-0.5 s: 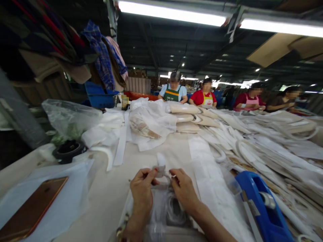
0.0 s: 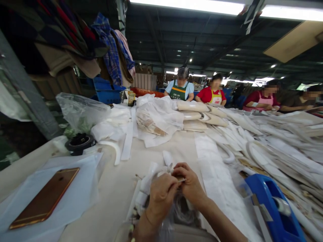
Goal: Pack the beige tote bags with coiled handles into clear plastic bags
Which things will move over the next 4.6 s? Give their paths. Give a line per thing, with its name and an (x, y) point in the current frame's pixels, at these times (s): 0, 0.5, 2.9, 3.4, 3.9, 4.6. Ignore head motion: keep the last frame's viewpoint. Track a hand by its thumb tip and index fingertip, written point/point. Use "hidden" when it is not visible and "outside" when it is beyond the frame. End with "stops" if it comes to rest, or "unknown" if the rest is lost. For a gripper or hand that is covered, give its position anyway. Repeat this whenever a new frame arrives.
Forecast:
beige tote bag with coiled handles: (169, 227) (171, 166) stops
white foam strip: hidden hidden hidden hidden (234, 232) outside
small beige fabric scrap: (180, 179) (196, 164) hidden hidden hidden hidden
left hand: (178, 181)/(180, 187) (174, 180)/(179, 173) unknown
right hand: (176, 180)/(171, 176) (187, 163)/(188, 169) (230, 146)/(230, 141) (235, 141)/(233, 141) (277, 224)/(244, 201) unknown

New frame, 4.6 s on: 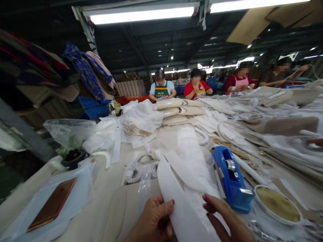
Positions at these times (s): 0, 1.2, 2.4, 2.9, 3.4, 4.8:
beige tote bag with coiled handles: (135, 205) (158, 189) (145, 200) (146, 200) (143, 213) (134, 219)
white foam strip: (179, 202) hidden (165, 197) (165, 194) (166, 196) (161, 197)
left hand: (178, 201)/(183, 203) (156, 198)/(167, 188) (145, 182)/(150, 170) (149, 165)/(149, 170) (149, 164)/(149, 168) (148, 165)/(146, 167)

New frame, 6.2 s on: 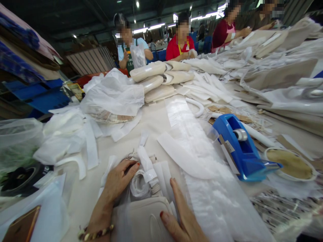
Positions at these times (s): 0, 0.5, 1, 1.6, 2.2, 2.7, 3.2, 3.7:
beige tote bag with coiled handles: (141, 218) (142, 215) (151, 207) (147, 200) (147, 200) (147, 200) (147, 200) (146, 184)
white foam strip: (164, 182) (159, 176) (163, 170) (167, 163) hidden hidden hidden hidden
white foam strip: (184, 159) (184, 159) (184, 159) (184, 159) (104, 180) (91, 177) (91, 201) (108, 208)
left hand: (137, 164)/(138, 165) (128, 168)/(129, 164) (112, 219)/(105, 198) (172, 213)/(169, 188) (174, 216)/(167, 188) outside outside/(57, 237) (102, 236)/(95, 221)
right hand: (162, 215)/(171, 182) (155, 211)/(165, 177) unknown

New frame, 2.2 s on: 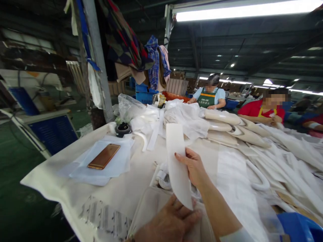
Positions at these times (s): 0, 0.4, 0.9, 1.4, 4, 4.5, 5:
beige tote bag with coiled handles: (161, 212) (161, 212) (161, 212) (173, 193) (169, 209) (173, 207) (171, 207)
white foam strip: (178, 165) (161, 155) (145, 167) (145, 181) hidden (151, 195) (152, 189)
left hand: (195, 241)/(202, 213) (139, 170)/(138, 180) (128, 165)/(130, 169) (136, 194)/(136, 180) unknown
right hand: (178, 154)/(178, 153) (163, 156)/(164, 156) (149, 176)/(149, 182) (151, 176)/(150, 185) (151, 174)/(151, 175) (156, 180)/(154, 180) (150, 173)/(149, 176)

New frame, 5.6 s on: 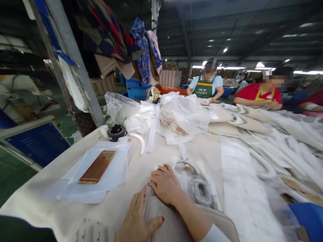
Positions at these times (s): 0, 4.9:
left hand: (156, 213)/(148, 194) outside

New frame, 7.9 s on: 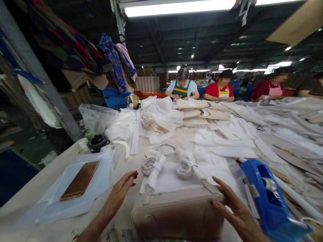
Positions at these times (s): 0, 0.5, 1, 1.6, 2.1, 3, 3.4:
beige tote bag with coiled handles: (177, 202) (178, 198) (177, 196) (173, 196) (176, 199) stops
left hand: (137, 174)/(140, 172) (152, 196)/(149, 178) (156, 178)/(151, 185) (156, 177)/(150, 180) (165, 165)/(159, 150) (158, 162)/(161, 158) (170, 160)/(171, 157)
right hand: (212, 199)/(210, 180) (205, 195)/(205, 183) (195, 181)/(197, 187) (172, 186)/(166, 178) (171, 188)/(165, 178) (170, 186)/(164, 178) (170, 187)/(164, 181)

